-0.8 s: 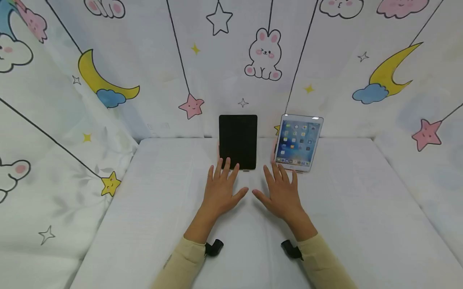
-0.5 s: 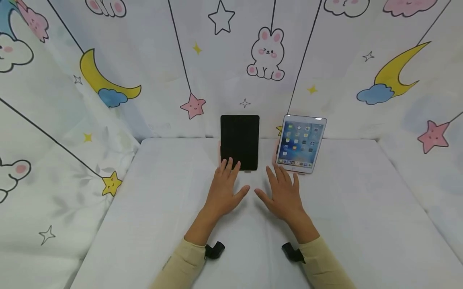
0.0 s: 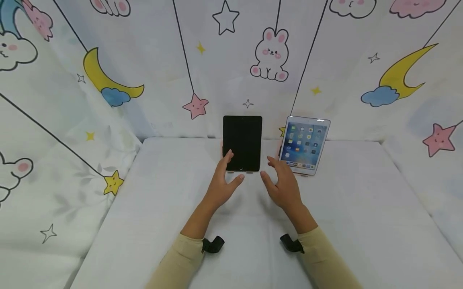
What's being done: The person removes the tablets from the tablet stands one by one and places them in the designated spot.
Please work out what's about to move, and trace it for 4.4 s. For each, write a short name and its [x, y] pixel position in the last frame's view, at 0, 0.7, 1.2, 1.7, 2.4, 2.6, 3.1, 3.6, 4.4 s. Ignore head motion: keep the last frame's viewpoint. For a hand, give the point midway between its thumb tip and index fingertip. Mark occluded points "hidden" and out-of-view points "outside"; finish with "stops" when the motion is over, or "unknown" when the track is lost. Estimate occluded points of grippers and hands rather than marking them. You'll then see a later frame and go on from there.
black tablet: [242, 143] [242, 143] [242, 144] [242, 144] [220, 139] [207, 142] [191, 154] [196, 165] [196, 168]
left hand: [239, 163] [229, 153] [229, 158] [227, 158] [205, 154] [190, 156] [174, 167] [178, 175] [178, 176]
right hand: [266, 165] [261, 153] [258, 158] [259, 159] [238, 156] [224, 158] [208, 167] [208, 175] [212, 177]

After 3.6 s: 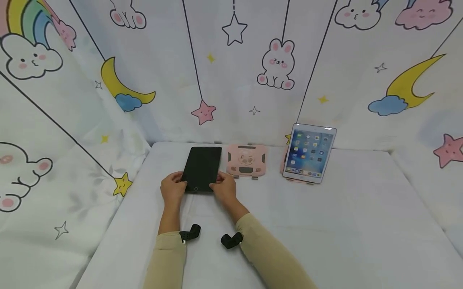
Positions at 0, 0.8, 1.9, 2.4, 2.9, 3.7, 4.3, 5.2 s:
white tablet with lit screen: [309, 153] [309, 153] [309, 153] [309, 153] [310, 152] [310, 153] [330, 146] [356, 176]
left hand: [184, 178] [185, 179] [260, 150] [289, 170] [291, 171] [288, 170] [305, 165] [341, 189]
right hand: [213, 179] [218, 181] [300, 148] [327, 167] [325, 172] [323, 174] [345, 169] [384, 188]

